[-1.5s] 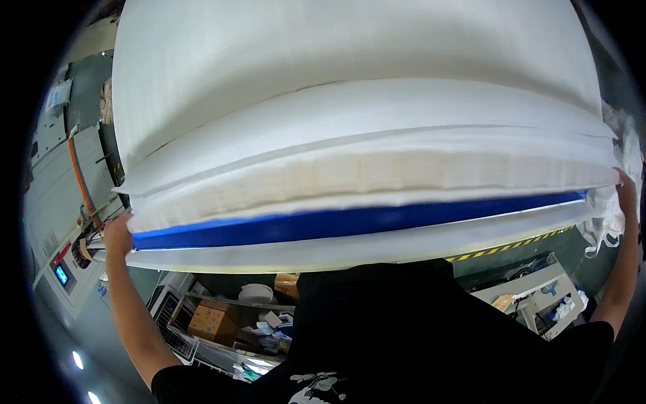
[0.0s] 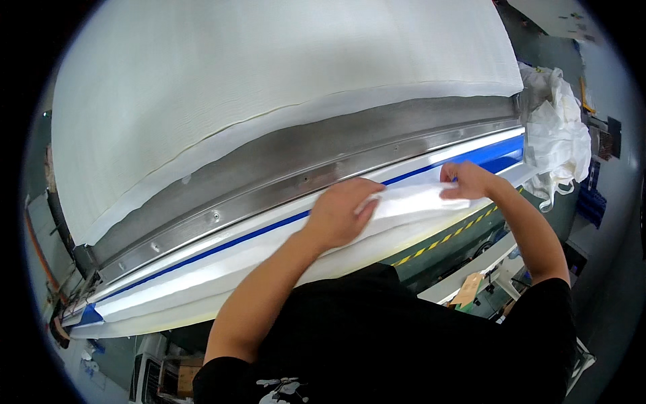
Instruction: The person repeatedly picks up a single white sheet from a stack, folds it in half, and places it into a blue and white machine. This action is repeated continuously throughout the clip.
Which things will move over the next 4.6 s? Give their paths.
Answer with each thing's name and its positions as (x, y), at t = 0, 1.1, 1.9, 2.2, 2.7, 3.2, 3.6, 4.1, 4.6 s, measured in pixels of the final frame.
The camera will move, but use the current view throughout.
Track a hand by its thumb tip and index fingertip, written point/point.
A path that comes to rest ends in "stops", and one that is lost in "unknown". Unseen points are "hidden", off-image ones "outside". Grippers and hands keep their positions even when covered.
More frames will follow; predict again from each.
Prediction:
bundle of folded white sheets: (278, 247) (129, 309) (129, 309) (129, 309) (129, 309) hidden hidden hidden hidden
bundle of folded white sheets: hidden hidden hidden (114, 191) (119, 191) (158, 185) (249, 140) (339, 136) (273, 131)
left hand: (375, 206)/(380, 191) (151, 230)/(133, 222) (94, 228)/(79, 219) (97, 230)/(84, 222) (96, 229)/(87, 222) (101, 255)/(92, 241) (92, 238)/(95, 228) (89, 239)/(88, 237) (81, 258)/(82, 246)
right hand: (447, 195)/(448, 181) (87, 209)/(90, 202) (84, 197)/(86, 191) (83, 197)/(85, 190) (83, 199)/(87, 191) (151, 192)/(153, 174) (431, 85)/(432, 88) (515, 103)/(512, 98) (534, 106)/(527, 93)

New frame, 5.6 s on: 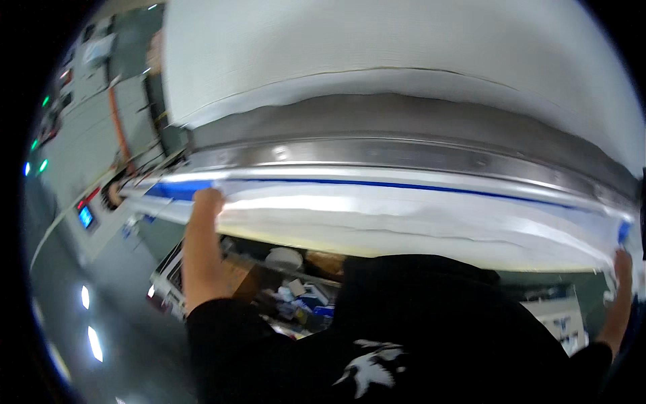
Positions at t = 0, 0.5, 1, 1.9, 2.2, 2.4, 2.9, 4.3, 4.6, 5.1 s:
bundle of folded white sheets: (429, 214) (440, 206) (433, 212) (166, 206) (166, 206) (166, 206) (166, 206) hidden hidden hidden
bundle of folded white sheets: hidden hidden hidden hidden hidden hidden hidden (417, 92) (486, 119) (473, 131)
left hand: (215, 204)/(214, 202) (332, 142)/(342, 127) (533, 231)/(525, 223) (278, 123)/(253, 112) (282, 128)/(260, 112) (281, 132)/(257, 114) (205, 117)/(187, 105) (192, 120)/(199, 107) (183, 114)/(184, 111) (178, 128)/(177, 123)
right hand: (618, 255)/(617, 252) (595, 256)/(597, 251) (557, 260)/(558, 246) (364, 111)/(373, 105) (205, 86)/(212, 80) (199, 80)/(205, 74) (202, 72)/(206, 67) (588, 130)/(582, 136) (628, 163)/(623, 159) (634, 194)/(635, 183)

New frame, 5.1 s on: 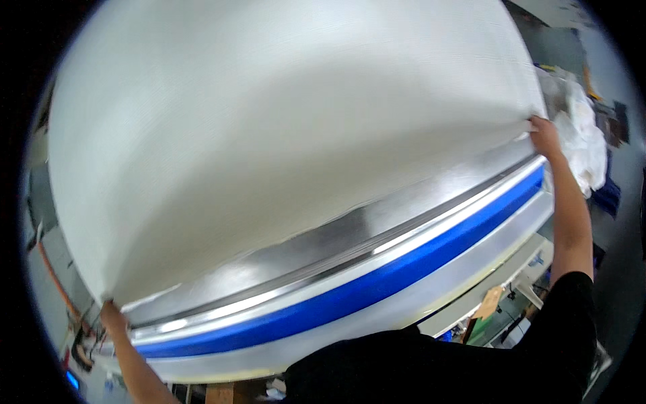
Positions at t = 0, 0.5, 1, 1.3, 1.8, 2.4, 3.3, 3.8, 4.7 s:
bundle of folded white sheets: (323, 214) (291, 267) (329, 309) (316, 312) (349, 279) (334, 310) (219, 353) stops
left hand: (113, 307)/(110, 302) (109, 345)/(109, 332) (164, 366)/(164, 361) (170, 353)/(169, 352) (190, 301)/(186, 292) (450, 270)/(451, 256) (219, 291)/(215, 282) (182, 316)/(169, 309) (158, 307)/(144, 294)
right hand: (532, 131)/(529, 119) (569, 147)/(562, 133) (547, 200)/(540, 192) (556, 184)/(551, 179) (531, 201)/(530, 198) (505, 241)/(501, 231) (424, 228)/(428, 228) (177, 309)/(179, 298) (104, 274)/(106, 266)

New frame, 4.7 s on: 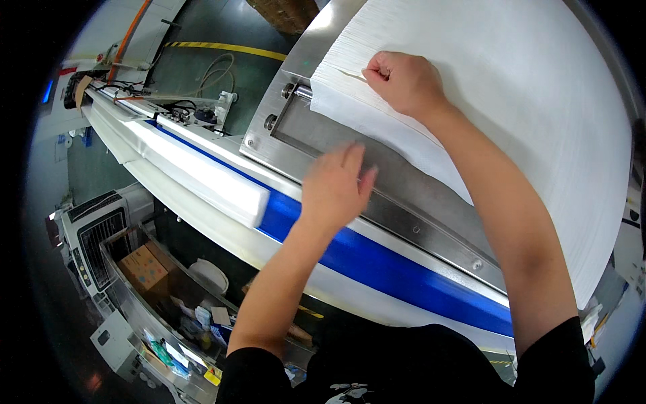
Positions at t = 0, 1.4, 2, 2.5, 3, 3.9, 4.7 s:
bundle of folded white sheets: hidden (483, 205) (525, 259) (526, 263) (521, 294) (374, 281) (462, 304)
left hand: (372, 178)/(361, 147) (298, 127)/(318, 99) (256, 82)/(254, 79) (248, 87)/(254, 82) (205, 123)/(224, 115) (204, 170)/(199, 158) (517, 332)/(514, 325)
right hand: (370, 74)/(375, 74) (504, 221)/(508, 213) (573, 292)/(569, 292) (571, 312)/(573, 304) (574, 341)/(576, 331) (532, 349)/(532, 345) (523, 354)/(522, 347)

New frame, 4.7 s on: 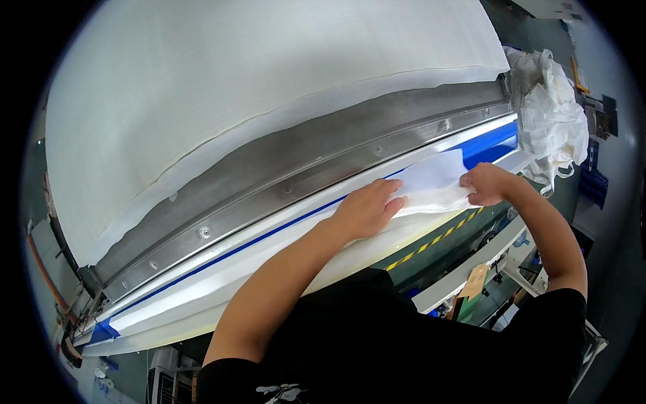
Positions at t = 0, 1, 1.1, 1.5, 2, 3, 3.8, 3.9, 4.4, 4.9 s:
bundle of folded white sheets: (288, 242) (165, 303) (153, 308) (133, 321) (136, 319) (110, 337) (124, 325) stops
left hand: (400, 201)/(397, 193) (216, 262)/(214, 252) (221, 275)/(214, 260) (220, 296)/(206, 270) (227, 286)/(213, 265) (159, 319)/(146, 301) (190, 303)/(183, 294) (191, 299)/(183, 288) (189, 302)/(179, 290) (188, 306)/(183, 298)
right hand: (474, 199)/(469, 189) (291, 241)/(300, 226) (271, 255)/(281, 238) (230, 283)/(234, 268) (234, 279)/(240, 264) (179, 271)/(188, 269) (203, 302)/(199, 284) (207, 293)/(202, 280) (204, 294)/(201, 282) (201, 301)/(198, 284)

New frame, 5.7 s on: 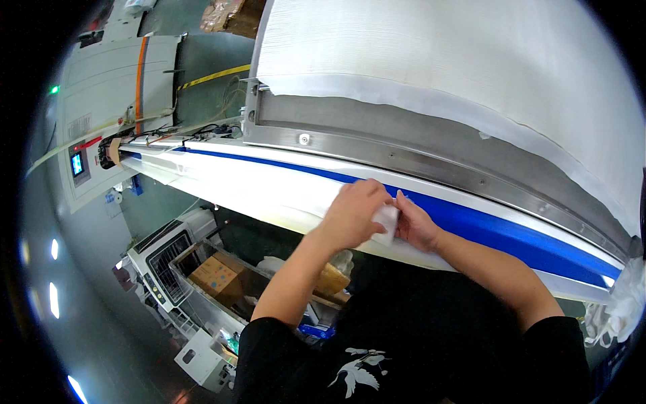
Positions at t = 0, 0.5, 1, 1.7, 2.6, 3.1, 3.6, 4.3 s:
bundle of folded white sheets: (242, 184) (202, 173) (202, 173) hidden hidden hidden hidden hidden
bundle of folded white sheets: hidden hidden hidden hidden (369, 76) (373, 77) (375, 81) (356, 88)
left hand: (381, 228)/(389, 206) (335, 124)/(330, 113) (345, 120)/(346, 108) (290, 81)/(275, 62) (291, 87)/(284, 73) (287, 90)/(283, 79) (290, 94)/(285, 77) (290, 101)/(286, 87)
right hand: (397, 190)/(379, 207) (401, 151)/(414, 152) (302, 56)/(309, 52) (302, 50)/(309, 44) (303, 49)/(311, 46) (305, 60)/(312, 51) (310, 52)/(313, 47) (315, 62)/(320, 61)

